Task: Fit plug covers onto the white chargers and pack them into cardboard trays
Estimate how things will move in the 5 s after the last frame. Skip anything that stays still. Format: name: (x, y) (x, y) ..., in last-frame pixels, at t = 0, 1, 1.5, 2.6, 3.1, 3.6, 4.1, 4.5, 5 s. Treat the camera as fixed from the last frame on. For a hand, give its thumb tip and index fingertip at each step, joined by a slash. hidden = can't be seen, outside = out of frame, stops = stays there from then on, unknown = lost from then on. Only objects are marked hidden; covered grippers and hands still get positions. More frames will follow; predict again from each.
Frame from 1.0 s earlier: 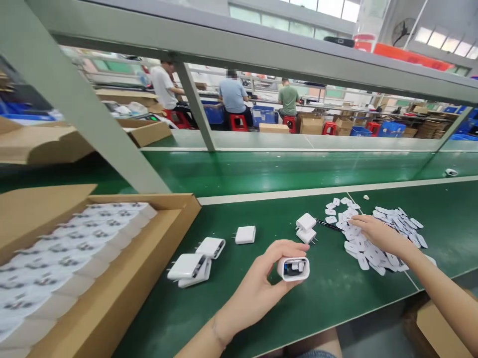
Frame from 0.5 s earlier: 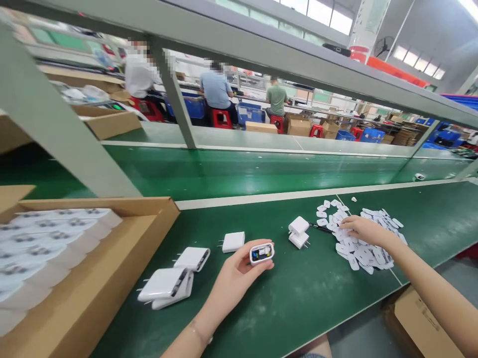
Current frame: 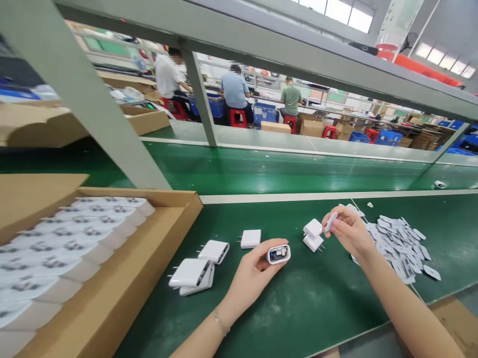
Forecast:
white charger: (278, 255) (281, 252) (278, 247) (290, 254) (286, 247) (290, 248) (301, 233) stops
white plug cover: (331, 222) (283, 253) (281, 252) (290, 258) (289, 254) (292, 252) (308, 232) stops
left hand: (286, 261)/(287, 246) (284, 259)/(286, 246) (278, 256)/(275, 235) (291, 263)/(287, 245) (289, 259)/(284, 250) (292, 250)/(286, 254) (267, 238)/(281, 244) (269, 237)/(280, 243) (278, 251)/(272, 247)
right hand: (331, 222)/(327, 221) (288, 260)/(276, 237) (285, 251)/(278, 233) (289, 253)/(271, 248) (292, 243)/(279, 234) (293, 236)/(283, 246) (312, 220)/(299, 225) (312, 220)/(298, 225) (311, 223)/(297, 228)

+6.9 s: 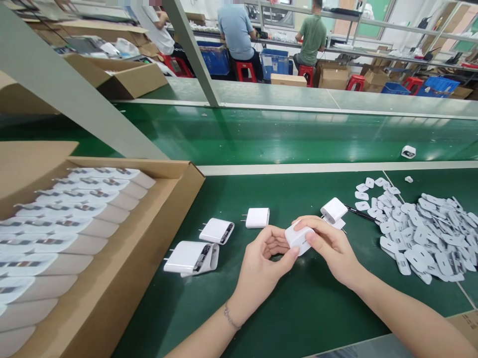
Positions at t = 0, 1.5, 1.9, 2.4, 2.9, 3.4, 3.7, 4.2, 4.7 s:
white charger: (334, 210) (334, 210) (334, 210) (326, 222) (285, 230) (291, 240) (287, 238) (291, 246) (293, 249)
white plug cover: hidden hidden hidden (422, 203) (321, 203) (315, 213) (307, 233) (293, 246) (294, 250)
right hand: (305, 233)/(292, 234) (461, 218)/(442, 214) (431, 222)/(434, 220) (427, 203)/(413, 206) (326, 195)/(314, 197) (321, 209)/(307, 207) (303, 247)/(297, 222) (298, 251)/(281, 236) (296, 258)/(285, 245)

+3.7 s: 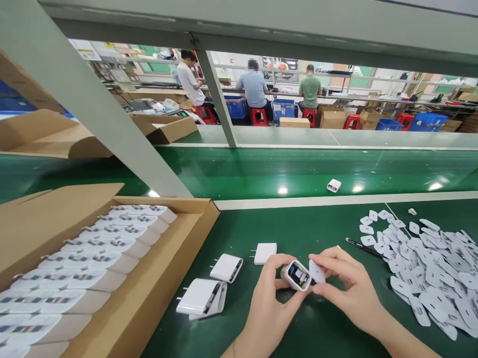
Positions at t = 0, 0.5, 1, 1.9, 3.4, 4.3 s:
white charger: (297, 275) (301, 285) (303, 289) (296, 285) (305, 272) (306, 269)
white plug cover: (317, 271) (303, 286) (305, 290) (295, 287) (308, 284) (308, 275)
left hand: (303, 283)/(297, 266) (300, 296)/(312, 267) (305, 290)/(315, 270) (300, 292)/(312, 273) (308, 295)/(299, 255) (309, 274)/(306, 259)
right hand: (313, 287)/(307, 260) (308, 291)/(293, 274) (306, 299)/(296, 284) (320, 260)/(308, 257) (309, 284)/(296, 273) (314, 270)/(302, 268)

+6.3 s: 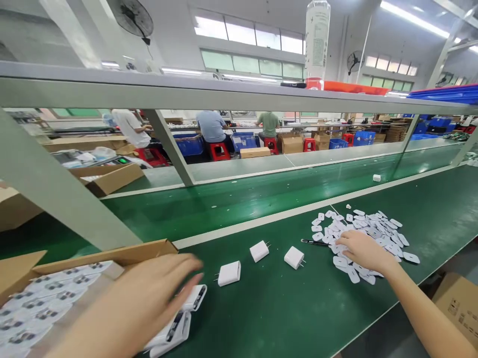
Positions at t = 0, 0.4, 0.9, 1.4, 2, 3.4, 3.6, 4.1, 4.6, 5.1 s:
white charger: (259, 252) (264, 248) (251, 266) (249, 280) (248, 274) (253, 270) (256, 265) (256, 269) stops
white plug cover: hidden (330, 235) (274, 255) (261, 255) (262, 258) (253, 274) (256, 270) (256, 272) stops
right hand: (345, 249)/(338, 248) (332, 240)/(325, 238) (276, 252)/(262, 252) (260, 261)/(254, 251) (262, 265)/(257, 254) (259, 268)/(250, 259) (261, 266)/(254, 257) (259, 267)/(249, 263) (260, 267)/(251, 270) (259, 267)/(251, 269)

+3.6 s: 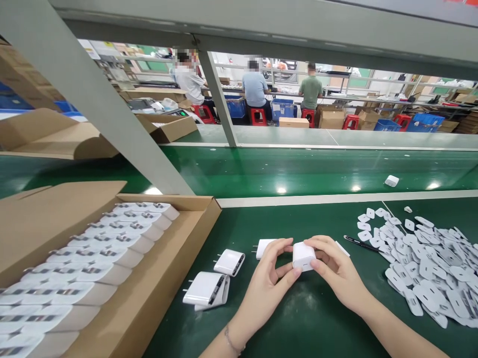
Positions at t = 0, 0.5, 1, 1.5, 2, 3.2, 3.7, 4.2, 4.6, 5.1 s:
white charger: (303, 256) (304, 261) (304, 265) (304, 266) (306, 286) hidden hidden hidden hidden hidden
white plug cover: (305, 264) (306, 267) (306, 273) (306, 271) (312, 303) hidden hidden hidden hidden hidden
white charger: (391, 181) (391, 181) (391, 181) (391, 181) (391, 181) (323, 183) (333, 215) outside (341, 327) (291, 282)
white plug cover: hidden hidden hidden hidden hidden hidden hidden hidden (393, 246) (315, 247)
left hand: (299, 266)/(297, 244) (303, 270)/(301, 247) (306, 270)/(305, 255) (308, 268)/(305, 257) (307, 294)/(306, 264) unknown
right hand: (312, 262)/(303, 247) (312, 264)/(299, 255) (312, 264)/(299, 262) (312, 265)/(300, 261) (321, 293)/(311, 248) (318, 182)/(319, 179) (296, 357)/(266, 338) (416, 250)/(415, 251) (403, 259)/(380, 241) (316, 257)/(310, 241)

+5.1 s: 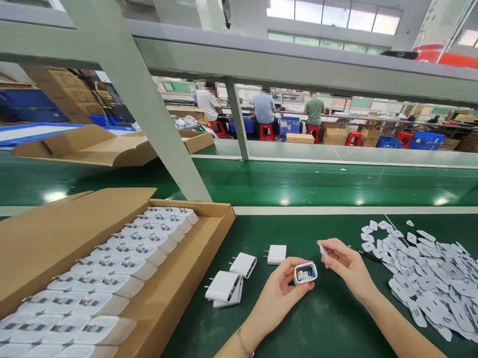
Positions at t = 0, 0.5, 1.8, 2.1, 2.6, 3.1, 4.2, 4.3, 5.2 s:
white charger: (305, 273) (299, 275) (312, 277) (313, 275) (319, 260) (310, 279) hidden hidden hidden
white plug cover: (323, 251) (323, 262) (311, 283) (312, 283) (319, 269) (313, 285) hidden hidden hidden
left hand: (313, 284)/(310, 269) (312, 289)/(302, 270) (312, 282)/(315, 273) (310, 287)/(318, 275) (303, 268)/(305, 256) (312, 278)/(317, 276) unknown
right hand: (324, 258)/(318, 245) (324, 270)/(315, 256) (318, 278)/(310, 256) (318, 275)/(307, 264) (323, 264)/(313, 252) (333, 263)/(321, 248) (390, 244)/(372, 243) (422, 241)/(401, 239) (403, 291)/(396, 288)

